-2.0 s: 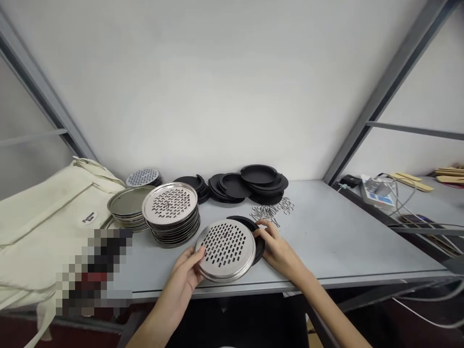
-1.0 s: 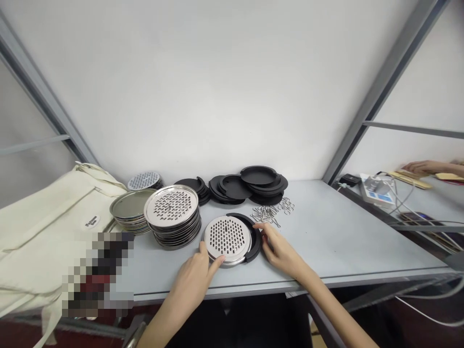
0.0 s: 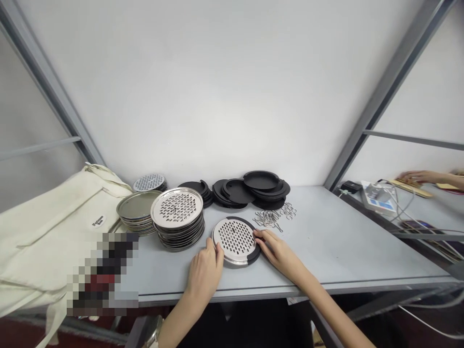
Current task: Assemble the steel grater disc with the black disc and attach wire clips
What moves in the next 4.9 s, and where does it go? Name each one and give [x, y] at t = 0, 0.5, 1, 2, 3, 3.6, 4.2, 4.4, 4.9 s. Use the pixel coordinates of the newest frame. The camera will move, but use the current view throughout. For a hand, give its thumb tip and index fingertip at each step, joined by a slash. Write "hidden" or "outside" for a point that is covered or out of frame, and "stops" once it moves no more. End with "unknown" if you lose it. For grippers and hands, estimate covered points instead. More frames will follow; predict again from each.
perforated steel grater disc: [234, 239] [234, 240] [235, 240] [244, 224] hidden [246, 260] stops
black plastic disc: [254, 240] [255, 241] [256, 242] [243, 232] [241, 248] [236, 242] stops
small wire clip: hidden hidden hidden hidden hidden [278, 228] [281, 230] [286, 228] [291, 214]
left hand: [217, 245]/[216, 252] [218, 247]/[216, 255] [214, 255]/[216, 253] [219, 249]/[217, 237] [228, 223]/[231, 221] [241, 219]/[244, 216] [251, 222]/[258, 224] [245, 220]/[248, 222] [243, 220]/[243, 223]
right hand: [260, 241]/[253, 238] [252, 261]/[250, 234] [249, 266]/[250, 233] [263, 249]/[261, 241] [280, 238]/[276, 251] [279, 226]/[282, 230] [284, 233]/[286, 239] [288, 231]/[290, 234] [292, 215]/[292, 217]

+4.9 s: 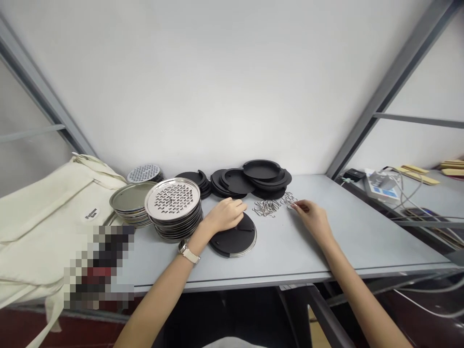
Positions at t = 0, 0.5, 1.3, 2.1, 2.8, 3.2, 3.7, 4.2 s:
small wire clip: [291, 204] [289, 209] [246, 204] stops
left hand: [242, 211]/[242, 214] [240, 211]/[241, 214] [248, 201]/[247, 201] [244, 206]/[247, 204] [245, 204]/[243, 203] [244, 206]/[245, 207] stops
right hand: [293, 205]/[292, 207] [288, 207]/[291, 213] [248, 208]/[248, 210] [248, 211]/[250, 210] [249, 205]/[249, 206] [248, 207]/[247, 206] stops

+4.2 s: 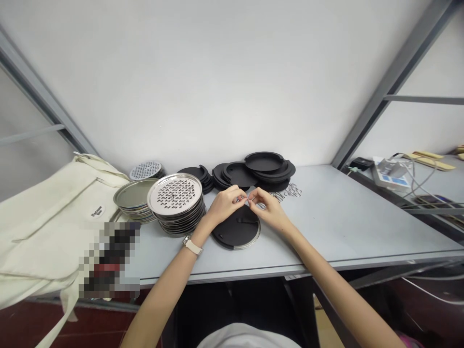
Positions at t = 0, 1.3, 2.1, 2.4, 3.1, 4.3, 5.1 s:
left hand: [245, 200]/[248, 201] [245, 201]/[245, 202] [244, 199]/[245, 199] [246, 196]/[247, 192] [248, 198]/[245, 194] [235, 193]/[239, 193] [237, 206]/[241, 207]
right hand: [251, 203]/[250, 201] [249, 204]/[249, 203] [250, 203]/[250, 202] [253, 203]/[253, 201] [253, 206]/[252, 206] [254, 207]/[249, 207] [251, 212]/[248, 211]

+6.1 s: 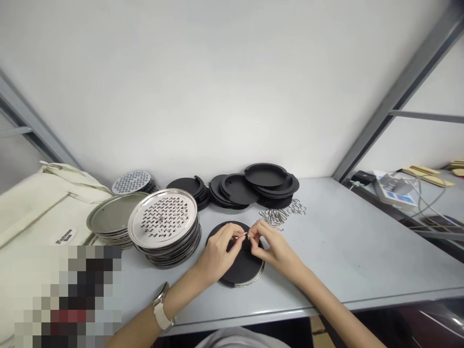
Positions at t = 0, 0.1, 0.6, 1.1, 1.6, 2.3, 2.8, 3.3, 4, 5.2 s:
left hand: [240, 237]/[243, 236] [241, 238]/[245, 237] [242, 239]/[244, 236] [242, 238]/[243, 236] [243, 240]/[243, 234] [245, 250]/[254, 248] [239, 236]/[244, 233] [242, 243]/[251, 242] [245, 245]/[253, 243] [243, 242]/[252, 239]

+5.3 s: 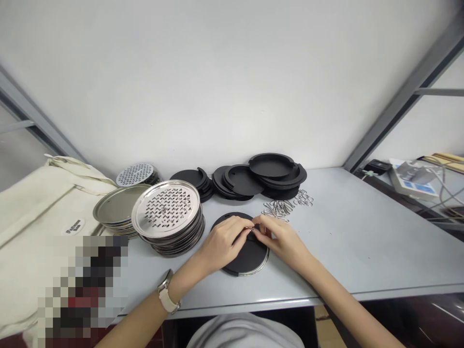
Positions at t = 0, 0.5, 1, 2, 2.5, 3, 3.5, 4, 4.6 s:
perforated steel grater disc: [259, 269] [259, 269] [259, 269] [259, 269] [259, 269] [258, 268] [254, 260] [257, 258] hidden
black plastic disc: [242, 248] [242, 248] [242, 248] [242, 248] [242, 248] [240, 247] [233, 244] [234, 242] [248, 251]
small wire clip: [253, 227] [258, 227] [253, 224] [254, 223] [257, 228] [257, 223] [256, 221] [254, 226] [264, 223]
left hand: [248, 231]/[256, 228] [252, 238]/[260, 237] [245, 228]/[251, 226] [246, 224]/[250, 224] [248, 225]/[249, 222] [254, 242]/[258, 236] [244, 235]/[249, 232] [245, 231]/[249, 229] [261, 232]/[256, 229]
right hand: [257, 230]/[254, 230] [261, 222]/[266, 231] [258, 226]/[258, 229] [261, 228]/[256, 220] [265, 223]/[265, 226] [262, 221]/[260, 220] [261, 221]/[256, 219] [261, 227]/[254, 224] [269, 222]/[266, 223]

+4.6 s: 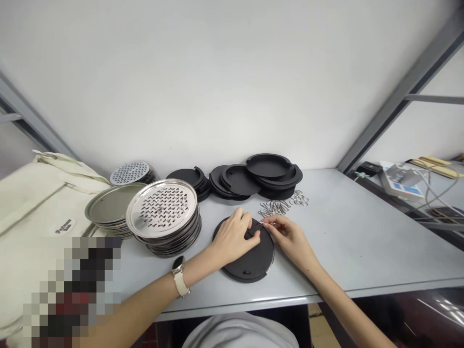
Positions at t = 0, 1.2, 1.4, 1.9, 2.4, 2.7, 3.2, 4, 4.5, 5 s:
small wire clip: [261, 223] [261, 225] [261, 225] [260, 225] [260, 224] [260, 225] [260, 226] [261, 227] [273, 228] [265, 230]
left hand: [258, 232]/[253, 229] [257, 235]/[251, 233] [258, 236]/[253, 233] [257, 235]/[249, 236] [258, 235]/[251, 236] [258, 235]/[251, 237] [257, 235]/[251, 236] [257, 235]/[251, 237] [254, 231]/[247, 234] [257, 241]/[247, 241]
right hand: [266, 222]/[263, 223] [265, 223]/[272, 235] [263, 223]/[269, 234] [263, 224]/[268, 236] [261, 224]/[268, 236] [262, 225]/[265, 239] [263, 226]/[268, 239] [264, 228]/[273, 240] [273, 227]/[285, 240] [269, 229]/[276, 241]

